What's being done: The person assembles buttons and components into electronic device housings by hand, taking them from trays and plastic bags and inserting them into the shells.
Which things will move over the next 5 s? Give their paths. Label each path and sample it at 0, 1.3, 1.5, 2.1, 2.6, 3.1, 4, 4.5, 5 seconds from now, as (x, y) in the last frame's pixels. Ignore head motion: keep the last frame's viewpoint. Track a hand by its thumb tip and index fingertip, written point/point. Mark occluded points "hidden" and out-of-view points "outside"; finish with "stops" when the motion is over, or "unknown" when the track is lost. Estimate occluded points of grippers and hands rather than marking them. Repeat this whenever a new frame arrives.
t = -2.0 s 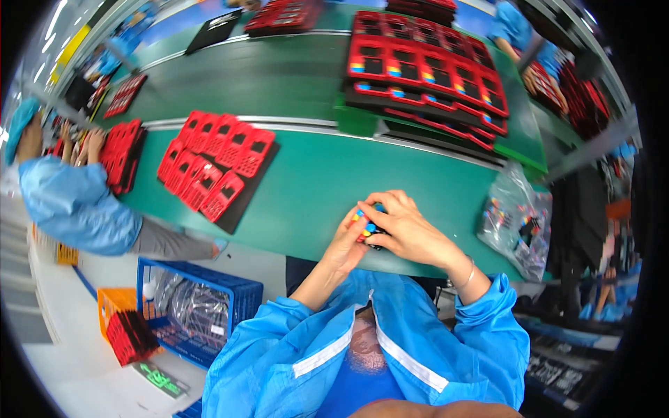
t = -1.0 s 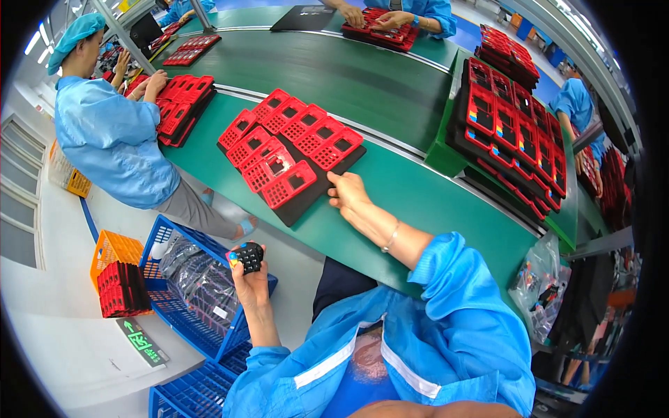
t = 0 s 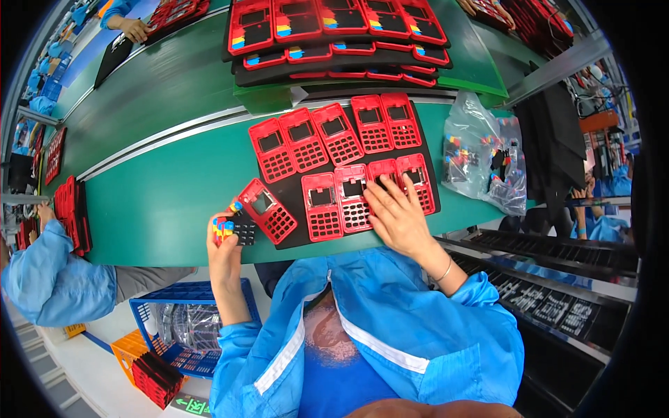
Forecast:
stack of black keypads: (235, 228) (253, 230) (250, 232) (252, 229) (257, 224) (256, 226) (266, 223) (271, 218) (293, 215)
black keypad with colored keys: hidden (264, 243) (267, 159) (283, 167) stops
black keypad with colored keys: hidden hidden hidden hidden hidden (329, 135) (317, 152) stops
left hand: (232, 233)/(226, 212) (238, 233)/(246, 213) (231, 233)/(241, 214) (234, 231)/(242, 212) (240, 227)/(244, 208) (242, 227)/(244, 209) (249, 224)/(252, 206) (251, 221)/(261, 202) (276, 213)/(283, 199)
right hand: (371, 219)/(368, 192) (277, 237)/(267, 232) (289, 170)/(280, 162) (300, 169)/(290, 163) (259, 182)/(255, 175) (329, 136)/(322, 127) (325, 151)/(313, 145) (309, 173)/(300, 163) (310, 208)/(301, 190)

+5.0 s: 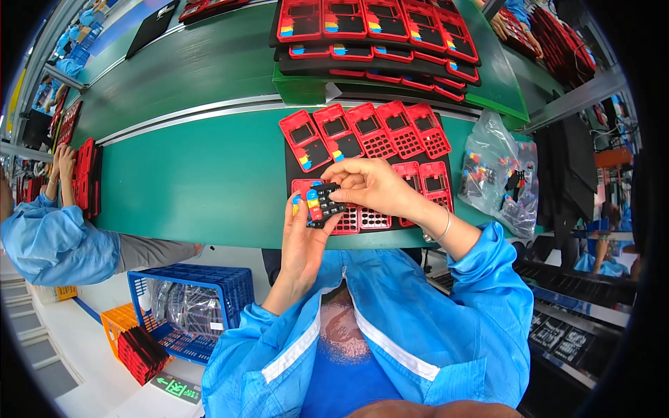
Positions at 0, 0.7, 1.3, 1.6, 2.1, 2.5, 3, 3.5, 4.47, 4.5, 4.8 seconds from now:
stack of black keypads: (314, 206) (308, 209) (309, 211) (313, 211) (313, 212) (315, 211) (330, 206) (332, 210) (343, 212) stops
black keypad with colored keys: (326, 200) (374, 149) stops
left hand: (298, 201)/(305, 190) (292, 206)/(297, 194) (291, 208)/(296, 193) (295, 208)/(300, 195) (296, 208)/(302, 194) (297, 206)/(303, 195) (314, 201)/(321, 188) (320, 206)/(325, 194) (330, 208)/(335, 196) (330, 209)/(334, 197) (325, 204)/(334, 195)
right hand: (333, 201)/(326, 182) (397, 158)/(390, 148) (393, 153)/(385, 147) (385, 151)/(379, 146) (383, 140)/(375, 134) (394, 154)/(385, 144) (359, 196)/(351, 170) (411, 145)/(406, 131) (405, 139)/(403, 136) (407, 141)/(405, 138) (409, 151)/(407, 148)

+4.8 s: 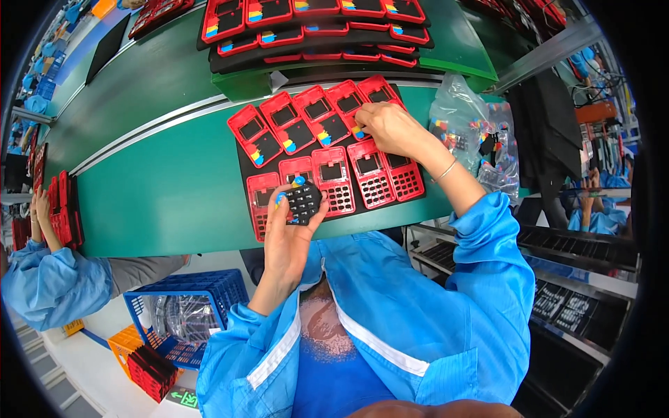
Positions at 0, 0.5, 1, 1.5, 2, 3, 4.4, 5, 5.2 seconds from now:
stack of black keypads: (299, 202) (301, 202) (324, 206) (320, 207) (320, 209) (315, 208) (311, 209) (237, 254) (242, 258)
black keypad with colored keys: hidden (318, 198) (386, 113) (395, 117) (396, 119) (399, 125) (398, 126) stops
black keypad with colored keys: hidden hidden hidden hidden hidden hidden hidden (297, 205) (272, 231)
left hand: (281, 198)/(290, 187) (290, 199)/(295, 189) (312, 199)/(317, 190) (307, 201)/(312, 194) (308, 202)/(314, 194) (304, 203)/(309, 195) (294, 205)/(301, 193) (242, 251)/(231, 240) (256, 254)/(238, 241)
right hand: (368, 129)/(366, 126) (332, 198)/(323, 182) (393, 123)/(391, 117) (404, 129)/(397, 122) (394, 119)/(387, 110) (392, 121)/(390, 115) (396, 125)/(395, 116) (300, 207)/(300, 201) (277, 224)/(279, 218)

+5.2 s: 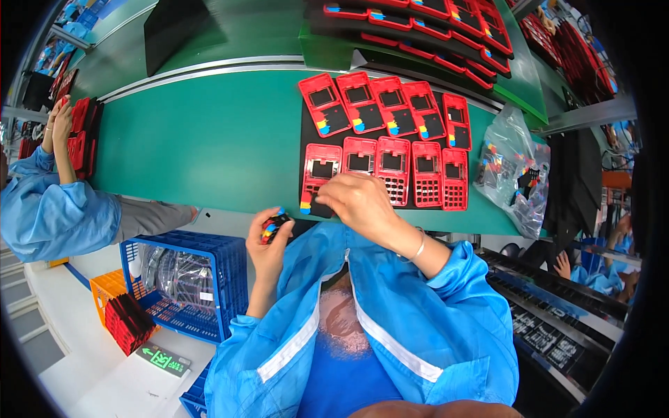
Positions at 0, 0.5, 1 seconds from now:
left hand: (289, 225)/(274, 207) (297, 227)/(313, 201) (298, 225)/(320, 193)
right hand: (325, 199)/(327, 193) (330, 217)/(324, 198) (339, 225)/(334, 198)

